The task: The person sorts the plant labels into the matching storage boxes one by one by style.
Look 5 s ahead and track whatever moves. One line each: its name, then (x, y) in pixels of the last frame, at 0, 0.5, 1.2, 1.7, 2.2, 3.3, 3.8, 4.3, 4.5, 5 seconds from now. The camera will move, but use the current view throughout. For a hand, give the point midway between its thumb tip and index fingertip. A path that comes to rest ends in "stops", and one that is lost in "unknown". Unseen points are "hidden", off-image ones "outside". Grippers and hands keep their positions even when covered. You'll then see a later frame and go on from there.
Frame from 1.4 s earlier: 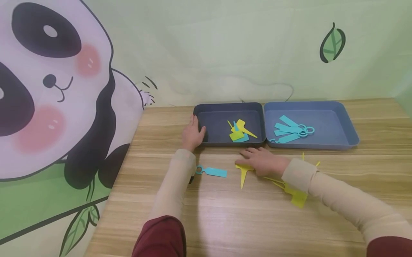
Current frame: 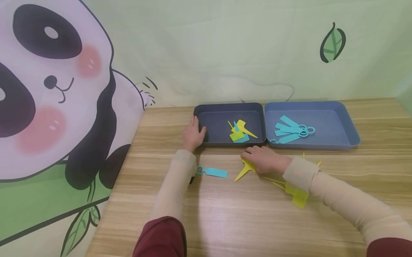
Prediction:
yellow T-shaped plant label: (248, 167) (250, 165) (248, 153) (242, 142) (237, 133) stops
right hand: (243, 160) (244, 156) (246, 145) (243, 136) (240, 130) (239, 129) (240, 128) (242, 126) (241, 126) (234, 130)

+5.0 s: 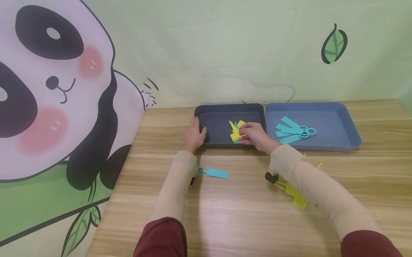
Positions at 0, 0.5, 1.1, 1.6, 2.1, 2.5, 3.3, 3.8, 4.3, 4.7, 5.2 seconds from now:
teal ring plant tag: (214, 173) (214, 173) (214, 173) (211, 172) (211, 172) (214, 171) (219, 167) (229, 157) (241, 145) (252, 137) (269, 128)
right hand: (234, 130) (223, 145) (212, 160) (207, 166) (208, 168) (212, 167) (218, 163) (227, 154) (238, 146) (250, 136) (264, 129)

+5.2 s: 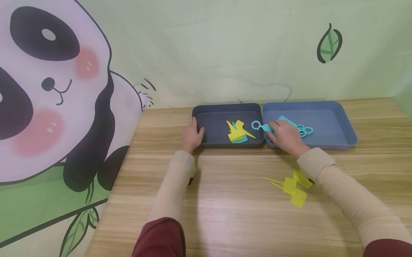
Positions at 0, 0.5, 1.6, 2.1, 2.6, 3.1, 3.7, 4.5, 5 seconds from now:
teal ring plant tag: (267, 128) (277, 125) (280, 129) (281, 129) (284, 131) stops
right hand: (261, 128) (271, 126) (277, 135) (279, 129) (282, 132) (291, 140) (293, 154) (295, 166) (296, 168)

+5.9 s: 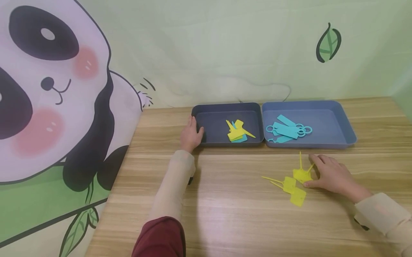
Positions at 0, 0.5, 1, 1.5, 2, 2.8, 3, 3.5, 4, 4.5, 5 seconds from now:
yellow zip-tie tag: (306, 178) (306, 178) (307, 180) (281, 166) (280, 166) (281, 167) (281, 167) (281, 167) (281, 167) (283, 168) (291, 170)
right hand: (295, 166) (296, 169) (301, 166) (300, 163) (294, 163) (291, 163) (283, 161) (272, 162) (273, 163) (274, 165) (283, 165)

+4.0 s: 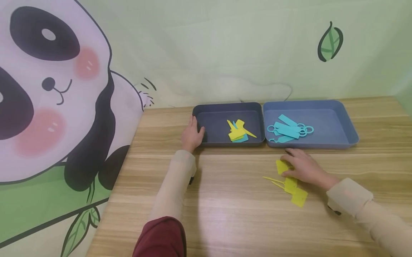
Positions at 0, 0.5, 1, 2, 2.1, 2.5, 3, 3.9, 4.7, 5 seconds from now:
yellow zip-tie tag: (282, 167) (284, 168) (292, 170) (293, 168) (293, 168) (294, 168) (294, 168) (282, 171) stops
yellow zip-tie tag: hidden hidden hidden (305, 171) (305, 171) (305, 170) (306, 170) hidden (314, 170) (316, 171)
right hand: (274, 163) (275, 165) (284, 165) (291, 165) (291, 163) (290, 160) (289, 160) (295, 163) (299, 162) (302, 166)

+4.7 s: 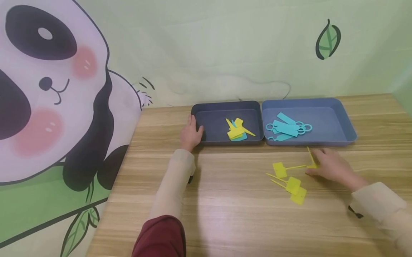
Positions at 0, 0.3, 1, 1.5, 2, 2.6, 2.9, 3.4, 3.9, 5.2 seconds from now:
yellow zip-tie tag: (312, 168) (314, 168) (313, 170) (310, 172) (307, 175) stops
right hand: (298, 160) (301, 164) (306, 170) (305, 174) (302, 176) (300, 167) (300, 166) stops

